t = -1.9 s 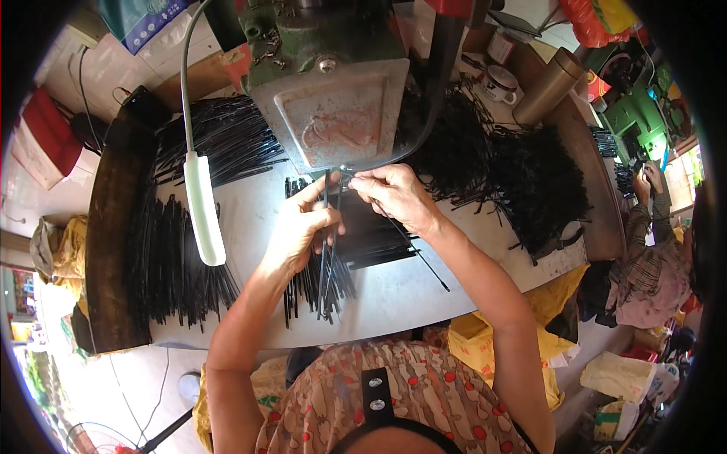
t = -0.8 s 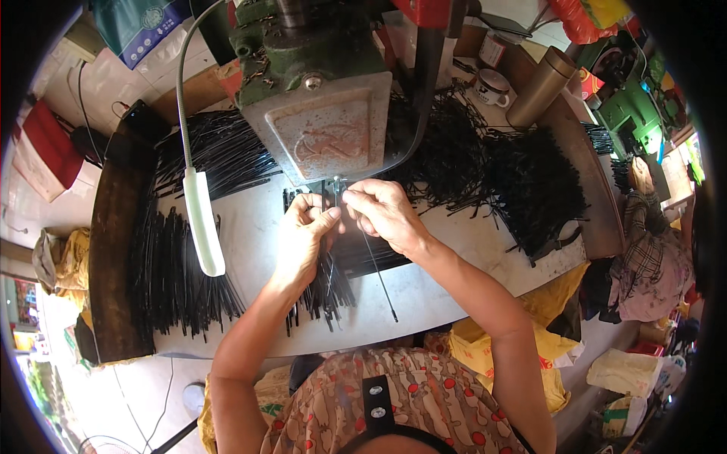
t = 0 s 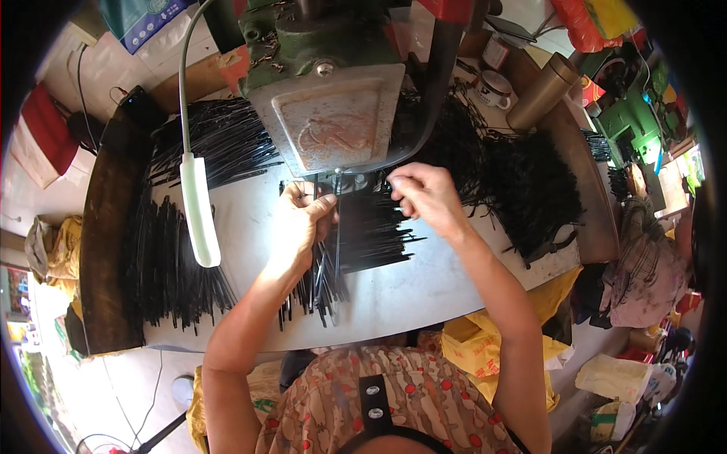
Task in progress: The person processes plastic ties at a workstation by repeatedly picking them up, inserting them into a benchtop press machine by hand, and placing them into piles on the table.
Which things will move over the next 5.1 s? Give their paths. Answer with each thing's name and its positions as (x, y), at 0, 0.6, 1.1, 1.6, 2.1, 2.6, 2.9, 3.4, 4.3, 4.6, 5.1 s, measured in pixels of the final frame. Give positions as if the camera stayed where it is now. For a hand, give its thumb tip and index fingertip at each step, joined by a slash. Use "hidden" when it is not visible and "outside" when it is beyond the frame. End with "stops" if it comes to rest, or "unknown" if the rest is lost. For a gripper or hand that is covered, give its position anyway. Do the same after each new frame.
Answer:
left hand: (334, 195)/(317, 190) (338, 275)/(341, 267) (363, 268)/(369, 260) (354, 261)/(369, 245) (352, 261)/(357, 253) (345, 249)/(346, 241) (338, 240)/(335, 233) (312, 221)/(317, 210) (303, 196)/(305, 188) (318, 196)/(320, 187) (320, 191)/(322, 184)
right hand: (396, 178)/(389, 180) (435, 194)/(433, 191) (454, 168)/(454, 164) (420, 125)/(424, 117) (428, 159)/(414, 139) (449, 168)/(443, 153) (427, 177)/(428, 174) (480, 181)/(477, 178) (357, 194)/(355, 194) stops

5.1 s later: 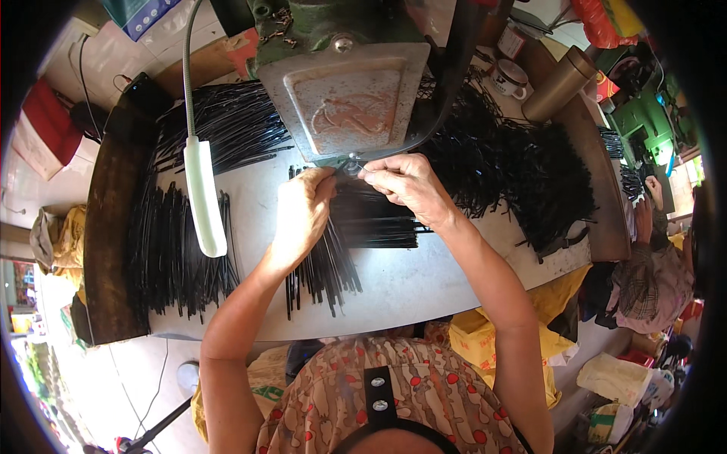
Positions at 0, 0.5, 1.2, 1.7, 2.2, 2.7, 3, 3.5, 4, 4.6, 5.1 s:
short black plastic tie: (370, 171) (370, 172) (374, 173) (382, 188) (399, 159) (386, 157) (386, 157) (387, 156) (400, 170) (392, 165) (396, 156)
folded black plastic tie: hidden hidden hidden hidden (310, 199) (320, 186) (323, 185) (322, 185) (308, 212) (322, 201) (326, 164)
left hand: (331, 178)/(333, 170) (333, 178)/(334, 170) (345, 190)/(343, 181) (283, 223)/(276, 221) (312, 203)/(308, 192) (329, 187)/(329, 170) (332, 185)/(331, 168) (330, 185)/(332, 168) (309, 216)/(310, 225) (334, 225)/(325, 195) (324, 156)/(334, 167)
right hand: (372, 176)/(363, 177) (369, 174)/(362, 176) (365, 173)/(360, 181) (387, 161)/(380, 172) (393, 160)/(389, 159) (385, 157)/(378, 154) (386, 155)/(377, 151) (385, 156)/(376, 151) (376, 191)/(376, 197) (381, 169)/(375, 170) (401, 148)/(392, 148)

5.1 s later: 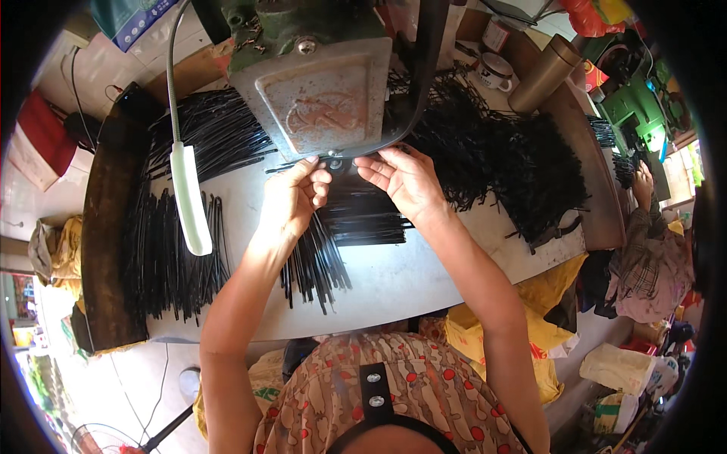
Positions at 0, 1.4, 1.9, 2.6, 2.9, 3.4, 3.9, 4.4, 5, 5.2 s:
folded black plastic tie: (312, 163) (336, 210) (310, 226) (318, 232) (320, 232) (317, 235) (324, 235) (321, 236) (321, 232) (318, 230)
thin black plastic tie: hidden hidden hidden (407, 223) (406, 224) (392, 238) (365, 237) (354, 241) (344, 228) (340, 234)
left hand: (310, 156)/(320, 167) (308, 178)/(311, 174) (321, 192)/(323, 186) (329, 201)/(327, 166) (331, 201)/(328, 165) (328, 194)/(317, 182) (335, 181)/(318, 177) (334, 177)/(315, 177) stops
right hand: (385, 145)/(377, 144) (527, 168)/(526, 159) (419, 172)/(413, 158) (350, 167)/(346, 174) (348, 168)/(346, 178) (350, 177)/(349, 187) (341, 171)/(341, 185) (338, 169)/(340, 185) (342, 171)/(345, 189) (407, 153)/(410, 158)

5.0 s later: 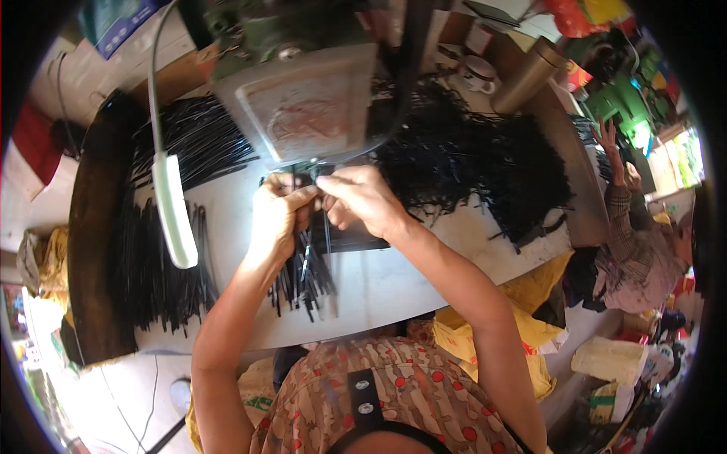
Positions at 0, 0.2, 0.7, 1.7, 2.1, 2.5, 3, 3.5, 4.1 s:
folded black plastic tie: (304, 241) (301, 239) (225, 257) hidden hidden hidden hidden hidden hidden
thin black plastic tie: (327, 236) (323, 243) (234, 269) hidden hidden hidden hidden hidden hidden
short black plastic tie: hidden hidden hidden (389, 170) (363, 162) (359, 159) (362, 160) (355, 160) (352, 161)
left hand: (313, 185)/(296, 184) (310, 187)/(294, 186) (230, 229)/(220, 209) (327, 223)/(331, 216) (288, 208)/(293, 198) (288, 207)/(293, 191) (294, 213)/(299, 204) (299, 194)/(298, 179) (301, 190)/(301, 180)
right hand: (323, 179)/(327, 197) (389, 158)/(392, 163) (420, 139)/(424, 139) (395, 152)/(389, 159) (357, 164)/(352, 165) (356, 158)/(350, 158) stops

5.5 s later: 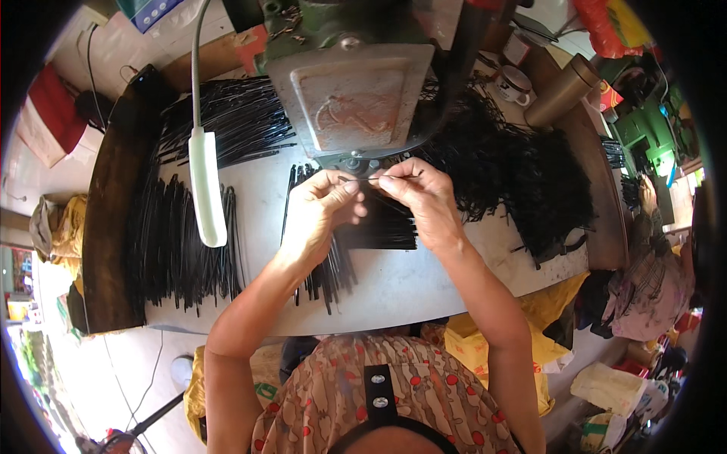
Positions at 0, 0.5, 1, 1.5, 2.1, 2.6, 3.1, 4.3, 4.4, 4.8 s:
short black plastic tie: (381, 178) (400, 195) (405, 210) (393, 196) (387, 197) (385, 195) (373, 198) (389, 161) stops
folded black plastic tie: hidden hidden (283, 220) (295, 200) (305, 200) (295, 207) (319, 214) (325, 166) stops
left hand: (352, 181)/(354, 184) (378, 219)/(379, 227) (277, 198)/(271, 196) (296, 195)/(297, 181) (331, 189)/(333, 170) (326, 185)/(332, 167) (320, 215)/(318, 225) (329, 159)/(338, 171) (329, 156)/(337, 166) (334, 155)/(341, 167)
right hand: (387, 175)/(385, 176) (399, 185)/(400, 185) (392, 187)/(395, 205) (376, 172)/(379, 189) (369, 169)/(378, 189) (369, 170)/(377, 188) (358, 178)/(360, 192) (398, 146)/(386, 149) stops

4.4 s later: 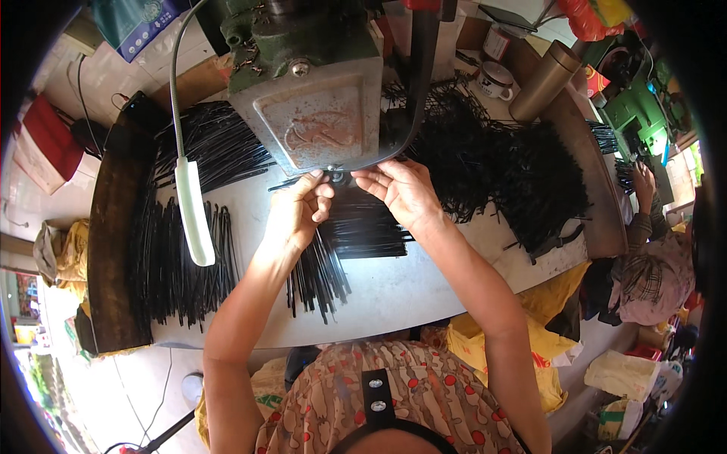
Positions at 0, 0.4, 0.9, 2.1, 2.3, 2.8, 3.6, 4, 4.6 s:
folded black plastic tie: (311, 177) (315, 177) (320, 181) (324, 241) (324, 240) (328, 240) (327, 247) (325, 248) (298, 244)
thin black plastic tie: hidden hidden hidden (402, 238) (407, 235) (405, 235) (375, 248) (363, 250) (320, 249)
left hand: (315, 170)/(323, 178) (320, 168)/(328, 179) (307, 177)/(314, 185) (332, 210)/(333, 187) (328, 212)/(328, 180) (333, 210)/(332, 177) (338, 195)/(320, 190) (336, 190)/(319, 186) (309, 201)/(293, 193)
right hand: (381, 154)/(369, 157) (385, 156)/(373, 159) (438, 188)/(433, 190) (354, 184)/(356, 189) (350, 179)/(350, 191) (348, 178)/(349, 189) (347, 183)/(348, 197) (344, 182)/(345, 198) (632, 275)/(588, 347)

